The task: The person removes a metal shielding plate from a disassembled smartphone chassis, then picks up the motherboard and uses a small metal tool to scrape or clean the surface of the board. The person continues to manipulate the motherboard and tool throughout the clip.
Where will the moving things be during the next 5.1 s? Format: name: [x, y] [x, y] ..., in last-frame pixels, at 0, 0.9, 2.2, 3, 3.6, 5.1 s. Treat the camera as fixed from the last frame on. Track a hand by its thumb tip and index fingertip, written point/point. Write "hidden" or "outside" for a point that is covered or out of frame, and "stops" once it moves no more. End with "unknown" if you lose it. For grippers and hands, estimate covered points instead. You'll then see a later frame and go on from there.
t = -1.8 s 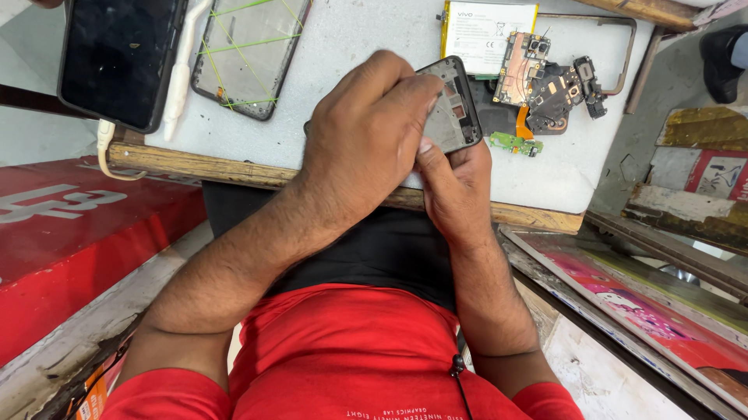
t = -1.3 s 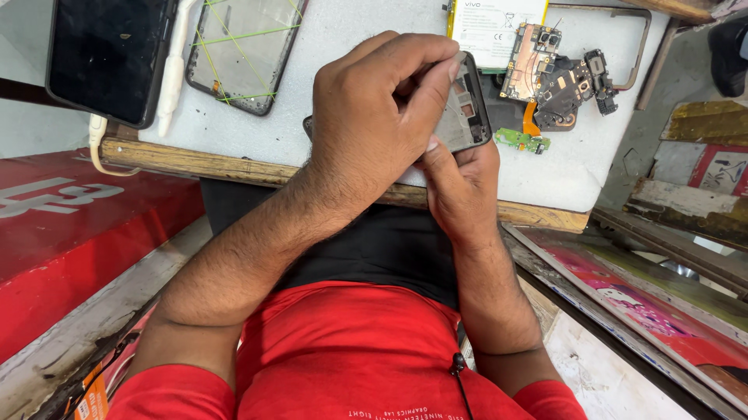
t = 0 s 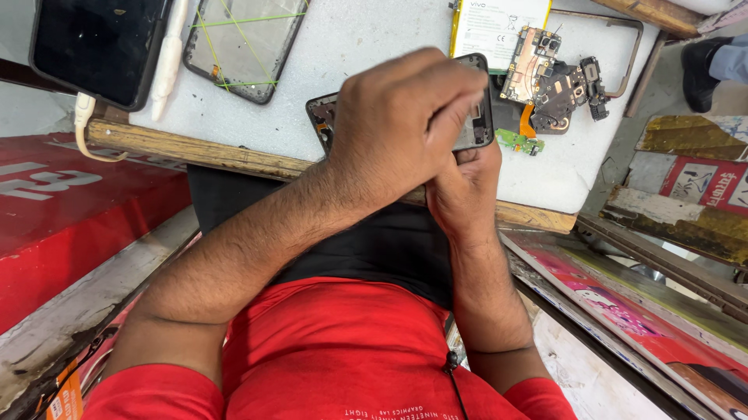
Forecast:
left hand: [483, 91]/[481, 82] [474, 139]/[479, 129] [461, 75]/[457, 63] [473, 78]/[470, 79] [474, 154]/[482, 145] [466, 92]/[470, 77]
right hand: [432, 137]/[437, 114] [419, 142]/[431, 137] [428, 143]/[437, 118] [425, 145]/[435, 132] [429, 147]/[440, 149] [429, 143]/[441, 128]

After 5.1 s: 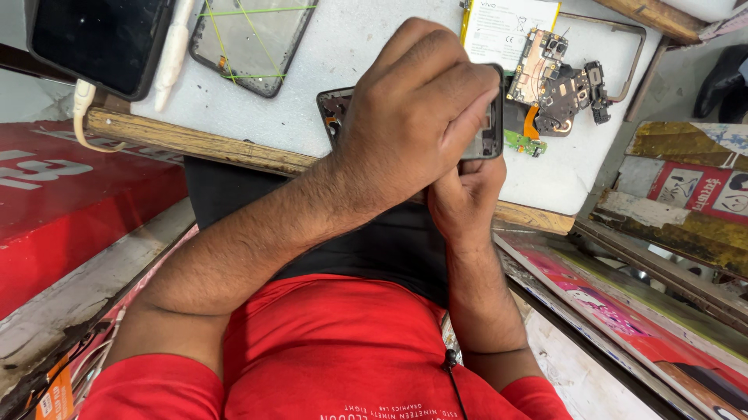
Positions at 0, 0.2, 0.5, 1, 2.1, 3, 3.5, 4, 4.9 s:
black and grey smartphone chassis: [415, 118] [415, 119] [414, 121] [419, 119] [431, 87] [431, 87] [432, 87] [448, 93] [440, 122]
small metal scraping blade: hidden hidden [449, 99] [362, 110] hidden hidden hidden hidden hidden
left hand: [480, 94]/[486, 79] [479, 78]/[475, 77] [469, 84]/[457, 96] [379, 89]/[364, 104] [380, 18]/[374, 2] [416, 25]/[413, 28] [438, 54]/[435, 51] [435, 86]/[422, 78] [481, 113]/[468, 101]
right hand: [436, 144]/[447, 129] [433, 147]/[450, 124] [432, 150]/[447, 129] [440, 149]/[451, 126] [461, 135]/[470, 71] [454, 131]/[474, 71] [458, 137]/[475, 73] [542, 145]/[504, 99] [487, 150]/[487, 107]

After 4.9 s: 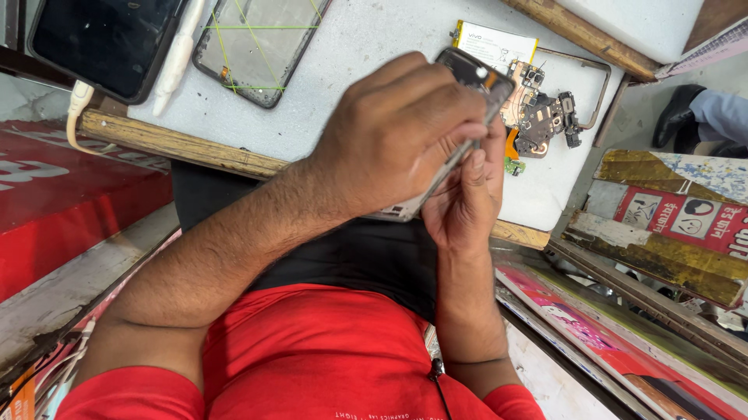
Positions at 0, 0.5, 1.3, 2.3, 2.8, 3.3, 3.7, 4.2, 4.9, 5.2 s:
black and grey smartphone chassis: [435, 138] [422, 131] [417, 139] [426, 119] stops
left hand: [478, 131]/[468, 120] [444, 125]/[452, 113] [466, 147]/[455, 127] [496, 108]/[493, 100] [493, 117]/[490, 119] [493, 127]/[489, 124] [499, 112]/[490, 99] [497, 107]/[493, 97] [502, 134]/[505, 123] [502, 114]/[499, 96]
right hand: [479, 165]/[479, 125] [448, 143]/[455, 136] [486, 148]/[490, 109] [465, 128]/[469, 115] [462, 121]/[461, 122] [473, 122]/[461, 129] [474, 123]/[462, 134] [474, 124]/[459, 133] [462, 129]/[462, 146] [464, 131]/[462, 135]

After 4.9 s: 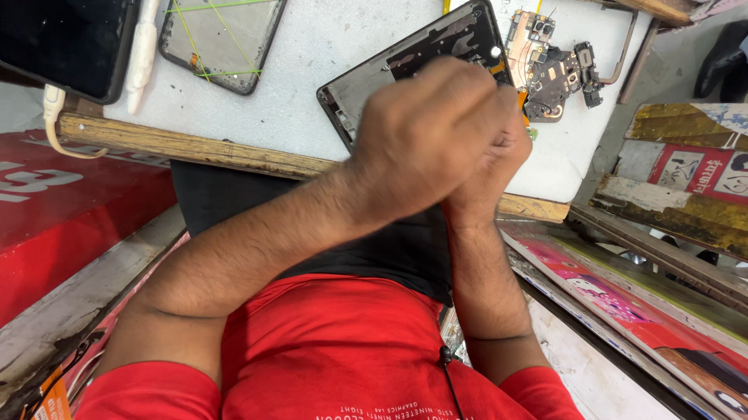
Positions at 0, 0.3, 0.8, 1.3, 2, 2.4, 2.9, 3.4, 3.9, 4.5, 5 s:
black and grey smartphone chassis: [417, 92] [420, 92] [420, 91] [417, 93] [419, 106] stops
left hand: [500, 105]/[502, 91] [500, 82]/[495, 61] [490, 79]/[497, 59] [492, 117]/[500, 112] [452, 61]/[457, 51] [453, 59]/[455, 40] [468, 54]/[463, 38] [451, 28]/[447, 24] [469, 58]/[474, 42] [458, 31]/[452, 23] [474, 48]/[468, 38]
right hand: [460, 103]/[462, 121] [463, 105]/[461, 109] [464, 101]/[463, 110] [456, 104]/[461, 122] [459, 117]/[487, 71] [457, 118]/[484, 66] [453, 117]/[485, 65] [450, 121]/[486, 65] [453, 123]/[489, 67] [453, 124]/[485, 74] [453, 119]/[488, 65]

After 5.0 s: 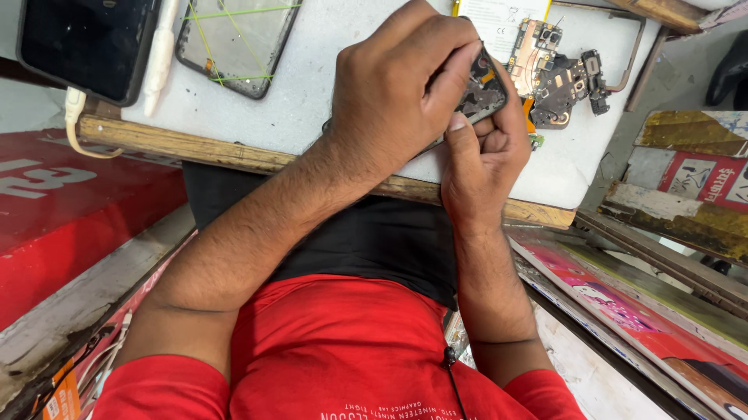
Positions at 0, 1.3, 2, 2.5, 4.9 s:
black and grey smartphone chassis: [416, 105] [413, 85] [404, 79] [402, 81] [420, 92]
left hand: [473, 46]/[467, 36] [449, 81]/[439, 71] [479, 102]/[472, 93] [469, 81]/[457, 85] unknown
right hand: [455, 117]/[489, 64] [464, 109]/[479, 67] [452, 104]/[473, 65] [446, 108]/[461, 78] [461, 115]/[487, 65]

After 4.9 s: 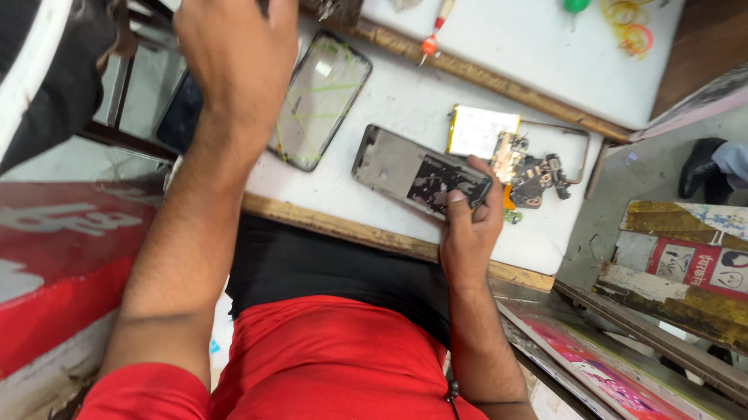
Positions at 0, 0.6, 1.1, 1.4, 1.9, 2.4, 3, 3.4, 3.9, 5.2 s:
black and grey smartphone chassis: [421, 176] [431, 193] [440, 184] [433, 181] [434, 172] [432, 183] [412, 218] [440, 220] [538, 185] [492, 210]
small white cleaning wad: hidden hidden [429, 119] [476, 149] [478, 146] [438, 165] [394, 191] [458, 190] [479, 228] hidden
right hand: [452, 194]/[471, 161] [462, 195]/[485, 161] [460, 182]/[488, 142] [451, 184]/[494, 121] [452, 179]/[500, 113] [443, 190]/[480, 122] [462, 229]/[417, 176] [519, 197]/[460, 162] [665, 189]/[629, 136] [579, 194]/[527, 160]

